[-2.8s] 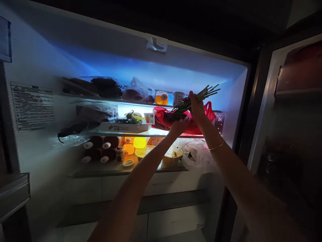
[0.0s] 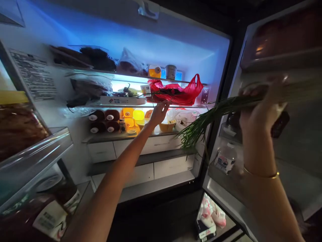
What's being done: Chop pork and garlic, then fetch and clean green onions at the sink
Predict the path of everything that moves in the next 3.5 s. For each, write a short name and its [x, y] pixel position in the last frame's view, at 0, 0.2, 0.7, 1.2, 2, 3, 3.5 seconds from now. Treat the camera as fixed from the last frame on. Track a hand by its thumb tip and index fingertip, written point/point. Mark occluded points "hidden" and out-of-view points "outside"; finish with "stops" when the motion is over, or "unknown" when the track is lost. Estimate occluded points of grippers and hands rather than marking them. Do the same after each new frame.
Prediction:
bunch of green onions: hidden [219, 112] [211, 120] [184, 180] [180, 144] [179, 108] [204, 143]
left hand: [170, 105]/[171, 102] [163, 131]/[154, 123] [168, 185]/[166, 190] [176, 159]/[175, 157] [174, 93]/[172, 93] [174, 107]/[174, 106] [172, 101]/[168, 92]

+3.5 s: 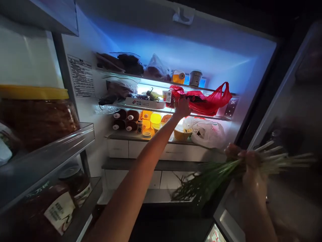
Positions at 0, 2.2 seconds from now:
bunch of green onions: [231, 171] [173, 165]
left hand: [192, 109]/[189, 100] [122, 157]/[135, 153]
right hand: [250, 152]/[242, 155] [167, 147]/[165, 149]

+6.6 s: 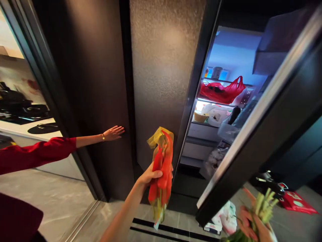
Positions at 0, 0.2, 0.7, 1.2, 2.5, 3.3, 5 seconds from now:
bunch of green onions: [252, 222] [217, 193] [198, 149] [198, 144] [4, 117] outside outside
yellow mesh bag of red peppers: [162, 171] [169, 159] [179, 140] [180, 136] [8, 168] outside outside
left refrigerator door: [164, 84] [169, 80] [169, 80] [169, 80] hidden hidden hidden
right refrigerator door: [267, 121] [250, 107] [221, 108] [221, 108] hidden hidden hidden
left hand: [162, 174]/[168, 161] [170, 154]/[174, 150] [182, 141]/[181, 137] [185, 137]/[181, 135] outside/[2, 166] outside outside
right hand: [243, 203]/[236, 196] [217, 176]/[213, 170] [193, 143]/[193, 140] [193, 141]/[193, 138] [28, 134]/[29, 135] outside outside

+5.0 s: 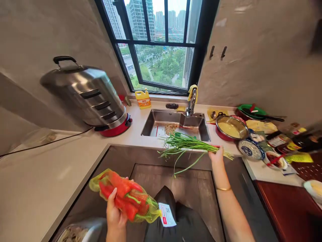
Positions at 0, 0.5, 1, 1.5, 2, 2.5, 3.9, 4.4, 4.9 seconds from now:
bunch of green onions: [192, 144] [178, 134] [173, 136] stops
yellow mesh bag of red peppers: [126, 196] [144, 138] [160, 128] [165, 125] [168, 121] [179, 129] [147, 139] [132, 133] [132, 129]
left hand: [118, 189]/[125, 178] [144, 125]/[145, 126] [161, 118]/[161, 120] [163, 116]/[164, 118] [169, 115]/[168, 116] [175, 123]/[176, 124] [145, 133]/[147, 129] [136, 128]/[135, 124] [158, 128]/[159, 128]
right hand: [221, 141]/[219, 148] [184, 120]/[185, 121] unknown

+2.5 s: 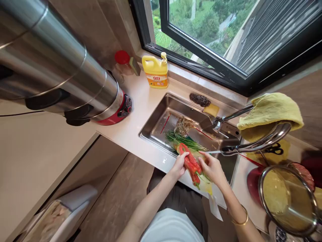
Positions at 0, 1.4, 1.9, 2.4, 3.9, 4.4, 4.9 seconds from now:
yellow mesh bag of red peppers: [191, 163] [132, 177] [127, 130] [130, 121] stops
curved red chili pepper: hidden hidden [181, 138] [183, 140] [201, 148] [222, 147] [199, 151]
left hand: [190, 152]/[190, 154] [124, 183]/[133, 170] [130, 130]/[131, 122] [162, 140]/[164, 137] [194, 152]/[198, 148] [217, 152]/[216, 150] [198, 156]/[197, 151]
right hand: [199, 158]/[198, 153] [188, 133]/[188, 134] [184, 146]/[184, 147] [186, 150]/[187, 148] unknown

